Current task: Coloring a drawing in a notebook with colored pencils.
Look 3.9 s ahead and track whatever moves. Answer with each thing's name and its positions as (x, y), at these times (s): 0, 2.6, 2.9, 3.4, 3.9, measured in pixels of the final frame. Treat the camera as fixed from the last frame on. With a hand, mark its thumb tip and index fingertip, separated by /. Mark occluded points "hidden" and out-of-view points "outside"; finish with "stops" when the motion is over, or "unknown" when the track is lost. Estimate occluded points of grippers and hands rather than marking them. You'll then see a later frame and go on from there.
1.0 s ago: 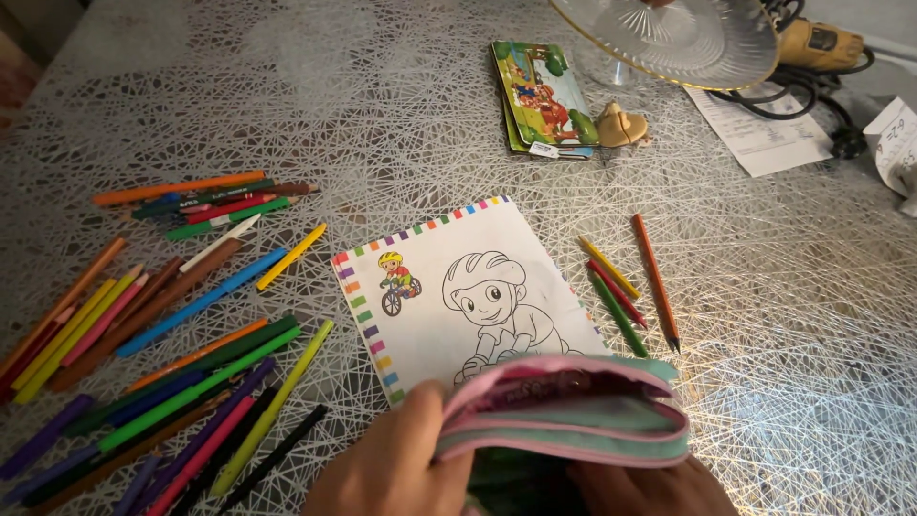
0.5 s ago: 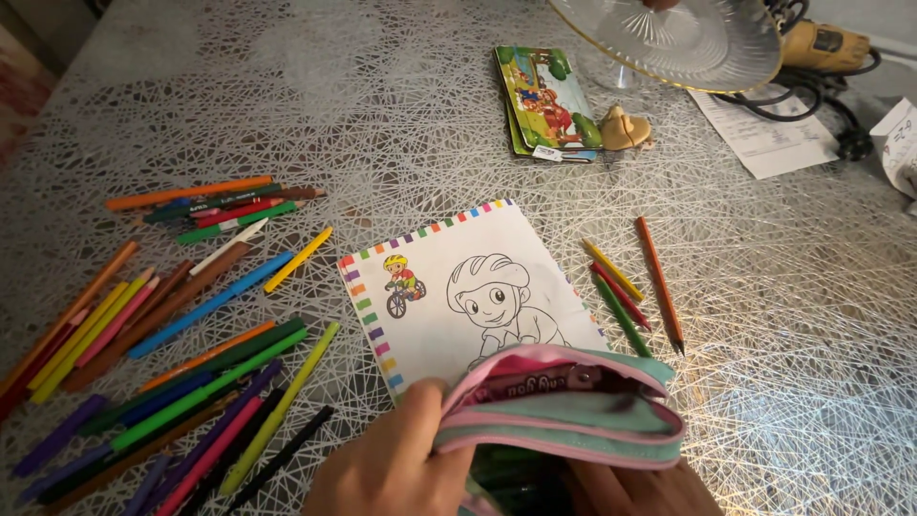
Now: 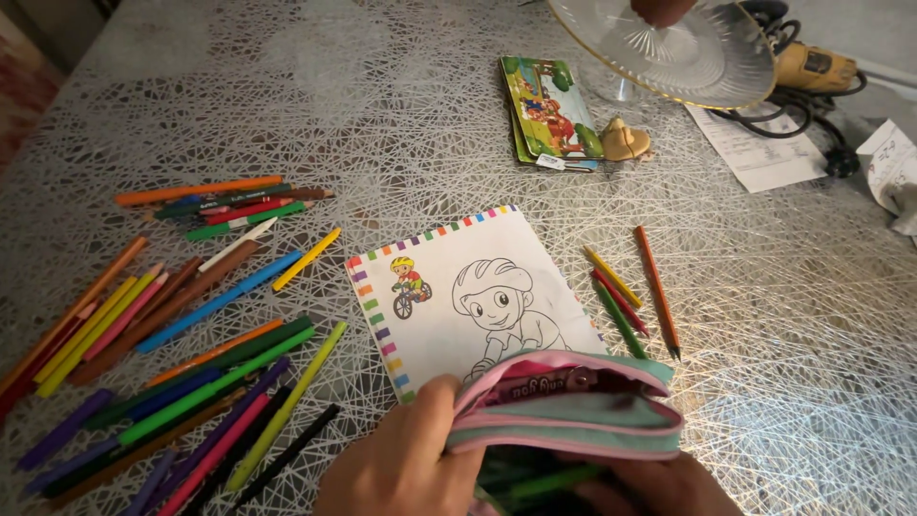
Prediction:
teal and pink pencil case: (562, 427) (563, 443) (559, 445) (570, 461) (566, 458)
dark blue pencil: hidden hidden (674, 485) (738, 389) (672, 370)
left hand: (487, 469)/(482, 395) (489, 463)/(483, 397) (484, 458)/(471, 387) (492, 498)/(490, 436) outside/(463, 475)

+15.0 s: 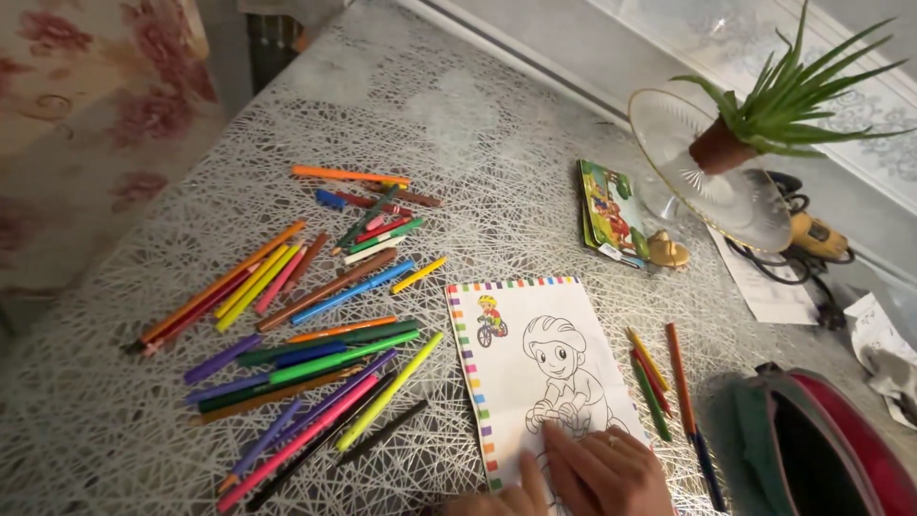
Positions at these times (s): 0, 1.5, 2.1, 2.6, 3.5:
bright green marker: (344, 357) (344, 357) (344, 357) (317, 384) (300, 375)
left hand: (517, 485)/(516, 462) (527, 404)/(484, 346) (483, 343)/(453, 320) (442, 341)/(416, 344) (474, 348)/(448, 335)
right hand: (552, 458)/(552, 424) (599, 437)/(589, 409) (373, 385)/(353, 370) (351, 393)/(347, 376) (352, 399)/(350, 375)

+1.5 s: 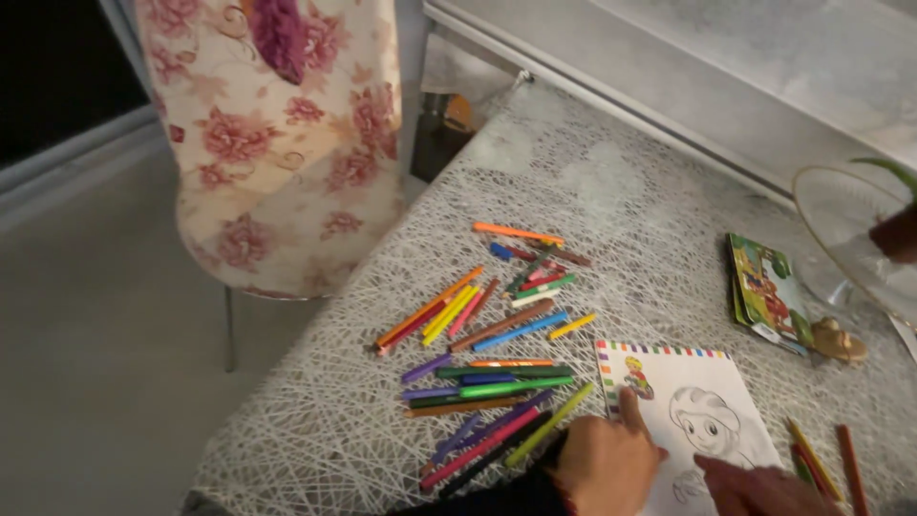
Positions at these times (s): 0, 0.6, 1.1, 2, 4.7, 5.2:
bright green marker: (516, 386) (516, 386) (490, 390) (495, 372) stops
left hand: (663, 461)/(621, 394) (624, 390)/(596, 363) (586, 379)/(559, 377) (608, 396)/(584, 378) unknown
right hand: outside/(732, 486) (537, 398)/(521, 383) (523, 399)/(520, 385) (523, 404)/(522, 385) outside outside

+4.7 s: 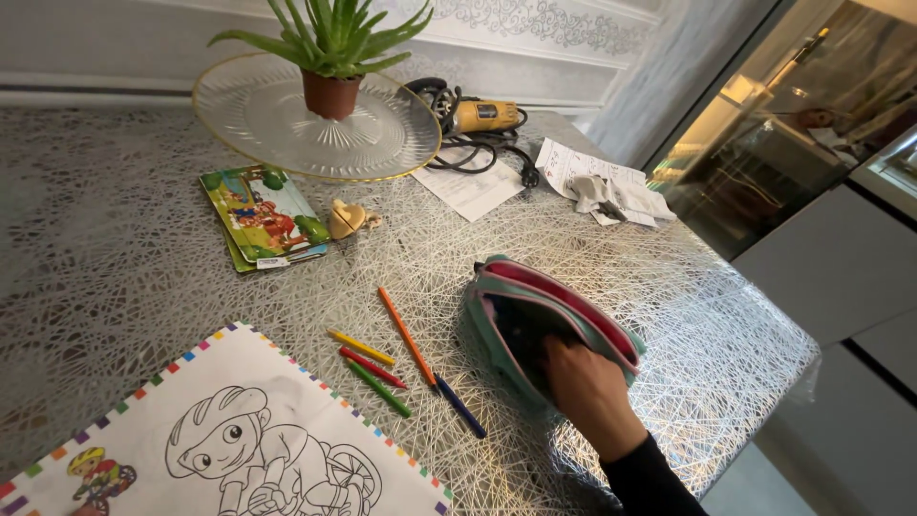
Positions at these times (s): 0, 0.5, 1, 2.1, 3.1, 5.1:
dark green pencil: hidden (534, 340) (485, 405) hidden (398, 380) (398, 380)
short yellow pencil: (361, 347) (361, 347) (361, 347) (361, 347) (311, 400) (264, 478)
coloring notebook: (236, 444) (236, 444) (236, 444) (236, 444) (240, 503) outside
right hand: (555, 358)/(556, 352) (551, 381)/(540, 361) (502, 428)/(485, 428) (365, 383)/(365, 366) (305, 421)/(294, 422) (244, 494)/(230, 496)

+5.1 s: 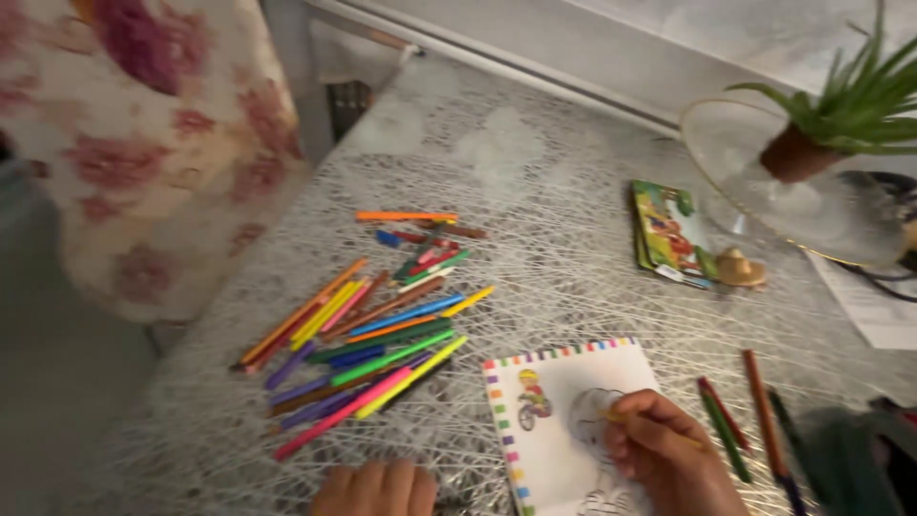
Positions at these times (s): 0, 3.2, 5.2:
short yellow pencil: (616, 417) (648, 438) (645, 441)
right hand: (637, 421)/(625, 413) (619, 450)/(614, 444) (614, 452)/(608, 447)

